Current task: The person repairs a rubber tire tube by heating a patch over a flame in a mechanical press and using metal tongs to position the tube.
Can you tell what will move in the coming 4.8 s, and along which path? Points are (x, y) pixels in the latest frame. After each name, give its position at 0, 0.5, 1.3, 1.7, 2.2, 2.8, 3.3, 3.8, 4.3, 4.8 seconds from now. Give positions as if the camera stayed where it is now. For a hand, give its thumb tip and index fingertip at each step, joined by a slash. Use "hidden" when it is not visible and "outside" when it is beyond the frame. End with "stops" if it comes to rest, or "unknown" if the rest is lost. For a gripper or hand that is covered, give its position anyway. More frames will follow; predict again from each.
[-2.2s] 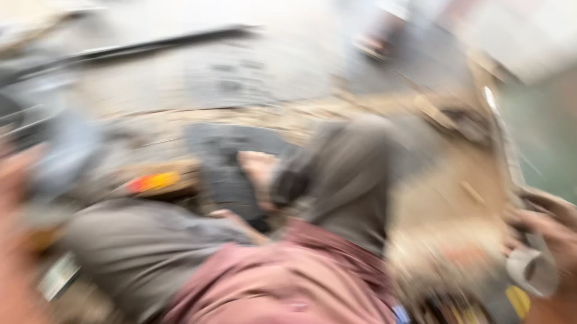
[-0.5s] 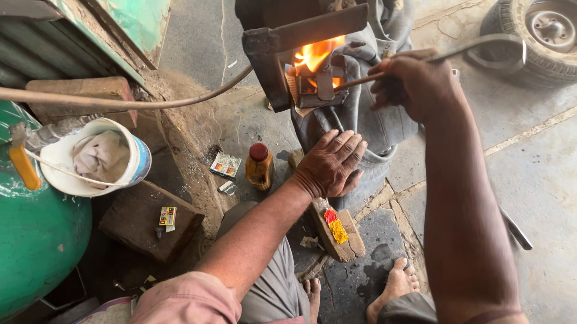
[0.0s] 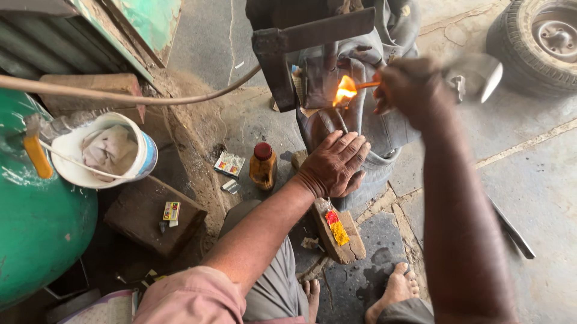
metal poker rod with looped handle: (419, 79) (389, 87) (322, 113) (444, 63) (373, 117) (394, 110) (418, 92) (413, 101) (335, 89) (356, 89)
left hand: (362, 173)/(367, 143) (363, 175)/(366, 146) (361, 174)/(359, 156) (361, 173)/(365, 141) stops
right hand: (382, 68)/(377, 79) (350, 79)/(349, 92) (307, 90)/(315, 94) (395, 51)/(388, 62) (356, 93)/(353, 94) (372, 87)/(363, 90) (398, 75)/(387, 85) (374, 84)/(365, 93) (315, 84)/(318, 83) (325, 82)/(328, 95)

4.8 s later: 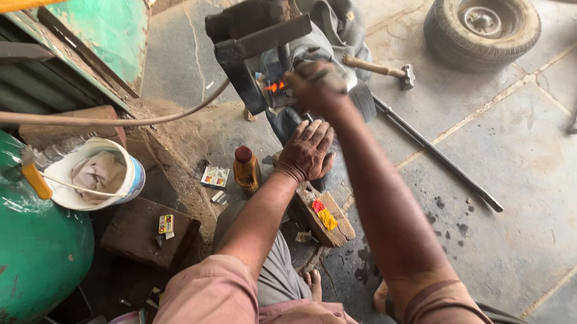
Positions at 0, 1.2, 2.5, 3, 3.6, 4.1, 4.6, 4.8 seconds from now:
metal poker rod with looped handle: (316, 79) (377, 74) (355, 79) (355, 80) (307, 108) (299, 116) (346, 80) (339, 93)
right hand: (288, 76)/(293, 88) (351, 59)/(344, 69) (332, 62)/(328, 75) (319, 65)/(317, 80) (289, 93)/(290, 90) (278, 91)/(278, 94) (318, 64)/(312, 74) (310, 74)/(307, 89)

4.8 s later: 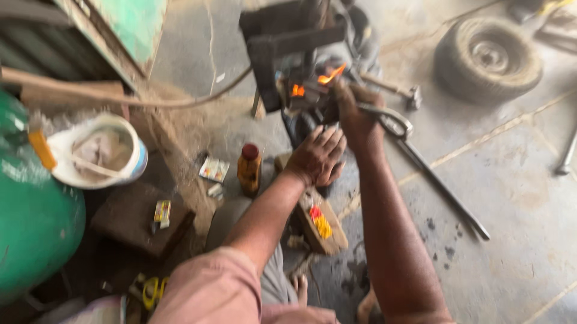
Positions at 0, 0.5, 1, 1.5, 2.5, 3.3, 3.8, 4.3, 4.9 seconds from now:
metal poker rod with looped handle: (359, 105) (357, 108) (390, 97) (376, 88) (383, 99) (318, 120) (364, 92) (369, 93) (349, 72)
right hand: (334, 83)/(328, 97) (335, 81)/(326, 92) (375, 76)/(364, 87) (351, 75)/(346, 86) (366, 79)/(357, 90) (299, 92)/(303, 97) (340, 71)/(331, 81) (344, 72)/(336, 83) (317, 72)/(315, 84)

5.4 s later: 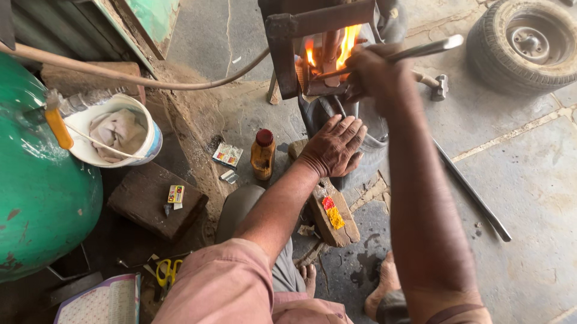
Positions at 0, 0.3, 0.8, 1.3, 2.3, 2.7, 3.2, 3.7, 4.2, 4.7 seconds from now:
metal poker rod with looped handle: (389, 59) (403, 74) (409, 83) (405, 89) (430, 74) (409, 95) (420, 99) (546, 168) (522, 246) (561, 269)
right hand: (354, 58)/(349, 69) (367, 52)/(358, 62) (375, 58)/(369, 67) (377, 70)/(370, 77) (399, 56)/(389, 69) (387, 66)/(379, 72) (406, 68)/(391, 73) (524, 152)/(504, 150) (505, 230)/(491, 222) (542, 248)/(522, 234)

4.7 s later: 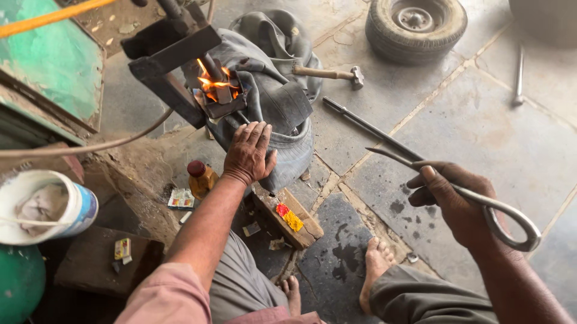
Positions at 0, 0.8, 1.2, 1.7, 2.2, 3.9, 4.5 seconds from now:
metal poker rod with looped handle: (451, 186) (418, 178) (353, 127) (269, 88) (278, 85) (277, 100) (223, 110)
left hand: (275, 152)/(268, 125) (271, 134)/(260, 133) (273, 134)/(261, 131) (272, 133)/(261, 130) (272, 132)/(261, 127) (267, 137)/(259, 133) (286, 148)/(278, 137)
right hand: (429, 175)/(418, 169) (397, 165)/(394, 162) (337, 111)/(331, 107) (250, 77)/(249, 88) (266, 72)/(256, 83) (248, 91)/(241, 70) (201, 101)/(201, 95)

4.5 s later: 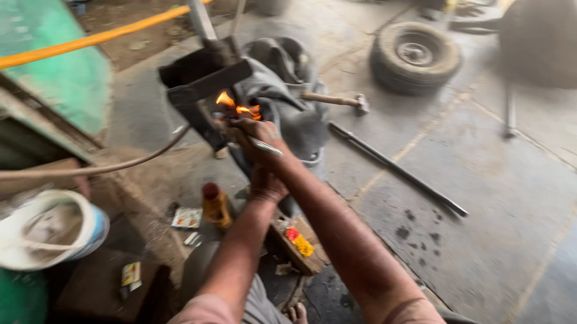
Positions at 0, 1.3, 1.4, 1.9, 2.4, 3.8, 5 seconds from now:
metal poker rod with looped handle: (252, 140) (281, 129) (295, 128) (321, 131) (291, 133) (311, 115) (267, 105)
left hand: (304, 177)/(296, 166) (298, 169)/(290, 160) (299, 168)/(289, 162) (301, 169)/(289, 165) (299, 169)/(289, 160) (297, 167)/(288, 160) (299, 164)/(286, 156)
right hand: (232, 132)/(231, 126) (258, 111)/(255, 125) (270, 109)/(263, 124) (303, 115)/(293, 119) (274, 124)/(274, 128) (281, 106)/(276, 114) (242, 110)/(246, 114)

